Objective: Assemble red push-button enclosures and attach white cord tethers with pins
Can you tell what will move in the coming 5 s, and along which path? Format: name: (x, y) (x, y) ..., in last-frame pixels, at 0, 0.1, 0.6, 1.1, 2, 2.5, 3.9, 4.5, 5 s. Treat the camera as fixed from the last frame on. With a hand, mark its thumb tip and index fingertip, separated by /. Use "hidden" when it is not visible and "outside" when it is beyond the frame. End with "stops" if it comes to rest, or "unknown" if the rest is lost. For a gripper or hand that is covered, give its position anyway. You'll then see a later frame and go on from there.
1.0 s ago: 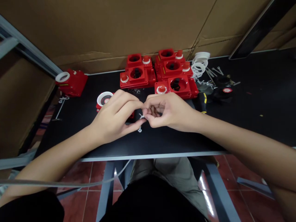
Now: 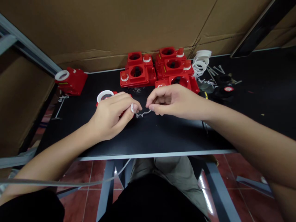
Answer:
white cord tether: (142, 115) (142, 115) (142, 115) (144, 114) (144, 121) (143, 121) stops
left hand: (136, 105)/(140, 113) (136, 106)/(140, 113) (133, 106)/(139, 113) (131, 109)/(137, 116) (139, 115)/(132, 129) (141, 118)/(133, 128) (155, 113)/(138, 118) (155, 120)/(140, 120) (155, 124)/(141, 120)
right hand: (147, 114)/(148, 112) (149, 112)/(149, 109) (153, 105)/(153, 108) (155, 106)/(153, 111) (144, 113)/(143, 116) (143, 116)/(143, 120) (137, 118)/(145, 114) (136, 122)/(147, 118) (141, 121)/(148, 121)

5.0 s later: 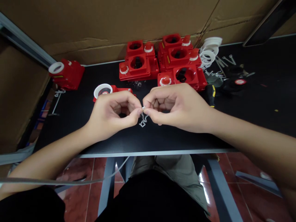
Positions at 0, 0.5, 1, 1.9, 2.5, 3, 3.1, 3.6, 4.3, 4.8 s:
white cord tether: (143, 120) (143, 120) (140, 114) (141, 115) (142, 116) (142, 117) (141, 117) (141, 118) (141, 116) (142, 115)
left hand: (157, 121)/(141, 117) (155, 120)/(139, 116) (156, 105)/(136, 111) (158, 117)/(142, 113) (160, 120)/(144, 115) (160, 121)/(144, 114) (159, 121)/(143, 114) (158, 120)/(143, 116) (155, 118)/(141, 109) (147, 109)/(149, 104)
right hand: (142, 117)/(149, 118) (144, 115)/(152, 118) (137, 110)/(146, 102) (138, 123)/(151, 115) (137, 121)/(150, 114) (135, 121)/(148, 113) (134, 121)/(148, 113) (133, 120)/(148, 112) (139, 116)/(145, 111) (138, 118)/(155, 104)

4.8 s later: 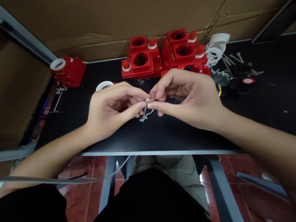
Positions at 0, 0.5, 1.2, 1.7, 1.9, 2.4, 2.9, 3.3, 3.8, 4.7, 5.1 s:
white cord tether: (146, 113) (146, 114) (146, 115) (146, 115) (147, 115) (146, 115) (148, 118) (148, 117) (145, 117) (144, 121) (145, 125)
left hand: (151, 108)/(153, 102) (152, 111)/(151, 106) (147, 112)/(147, 108) (158, 125)/(149, 114) (155, 122)/(151, 117) (157, 117)/(147, 109) (156, 120)/(152, 118) (152, 114)/(149, 114) (157, 121)/(147, 113) (155, 128)/(146, 117) (153, 129)/(141, 124)
right hand: (142, 117)/(159, 103) (141, 113)/(159, 102) (153, 108)/(162, 121) (150, 115)/(163, 126) (151, 113)/(162, 123) (146, 114)/(150, 119) (147, 117)/(165, 127) (153, 111)/(161, 126) (151, 111)/(154, 123) (153, 112)/(149, 121) (150, 115)/(145, 123)

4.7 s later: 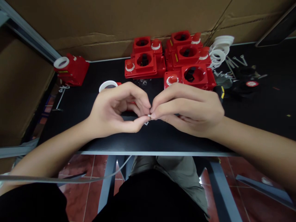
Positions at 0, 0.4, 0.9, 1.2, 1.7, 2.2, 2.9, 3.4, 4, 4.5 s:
red push-button enclosure with white ring: (110, 86) (110, 86) (110, 86) (110, 86) (125, 100) (122, 112) (128, 109) (134, 98) (135, 99) (135, 101)
white cord tether: (148, 121) (148, 125) (151, 128) (152, 124) (153, 123) stops
left hand: (158, 128)/(150, 117) (156, 130)/(144, 124) (149, 128)/(145, 129) (151, 125)/(149, 123) (129, 116)/(139, 89) (119, 90)/(125, 76) (128, 123)/(132, 100) (137, 121)/(139, 89) (138, 121)/(137, 93) (141, 122)/(135, 96)
right hand: (156, 112)/(152, 121) (153, 115)/(148, 123) (153, 120)/(148, 127) (155, 118)/(156, 123) (158, 114)/(160, 118) (158, 115)/(159, 119) (162, 121)/(163, 124) (160, 125)/(165, 122) (155, 118)/(159, 117) (153, 118)/(158, 117)

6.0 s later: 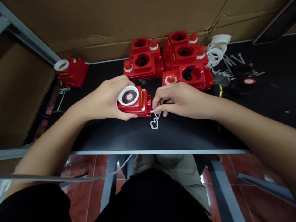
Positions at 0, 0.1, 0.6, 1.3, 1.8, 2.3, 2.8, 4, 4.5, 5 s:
red push-button enclosure with white ring: (135, 102) (134, 101) (133, 102) (138, 94) (138, 94) (138, 94) hidden (135, 106) (136, 107) (136, 108)
white cord tether: (155, 121) (155, 121) (156, 120) (156, 120) (152, 119) (154, 119) (151, 119) (150, 116) stops
black and yellow screwdriver: (220, 91) (220, 91) (220, 91) (220, 91) (220, 91) (220, 91) (206, 105) (160, 105) stops
left hand: (139, 118)/(135, 96) (139, 118)/(134, 95) (136, 114)/(132, 96) (143, 116)/(142, 90) (149, 116)/(146, 114) (147, 113)/(144, 116) (145, 108)/(142, 112) stops
right hand: (152, 113)/(155, 112) (152, 112)/(155, 112) (155, 112)/(154, 112) (154, 108)/(153, 113) (148, 117)/(152, 118) (213, 91)/(202, 96) (216, 105)/(199, 107) (168, 106)/(164, 106) stops

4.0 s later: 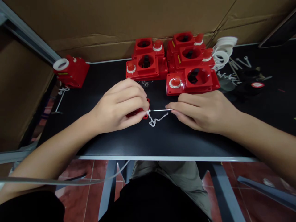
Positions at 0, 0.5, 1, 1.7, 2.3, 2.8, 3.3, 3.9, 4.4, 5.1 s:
red push-button enclosure with white ring: (138, 109) (139, 111) (140, 111) (139, 109) (136, 104) (137, 104) stops
black and yellow screwdriver: (166, 110) (166, 111) (165, 111) (167, 111) (169, 113) (168, 113) (168, 113) (168, 113) (179, 112) (179, 106)
left hand: (149, 110)/(145, 113) (147, 111)/(147, 114) (147, 111)/(146, 114) (146, 118)/(152, 105) (141, 118)/(142, 95) (142, 119)/(144, 95) (143, 120)/(145, 95) (143, 120)/(146, 95) (145, 119)/(145, 93) (143, 115)/(145, 94)
right hand: (172, 110)/(167, 109) (172, 111)/(168, 109) (171, 111)/(167, 108) (173, 112)/(170, 112) (175, 113)/(181, 116) (175, 114)/(181, 117) (174, 113)/(181, 116) (174, 114)/(181, 117) (179, 114)/(177, 112) (180, 113)/(175, 102)

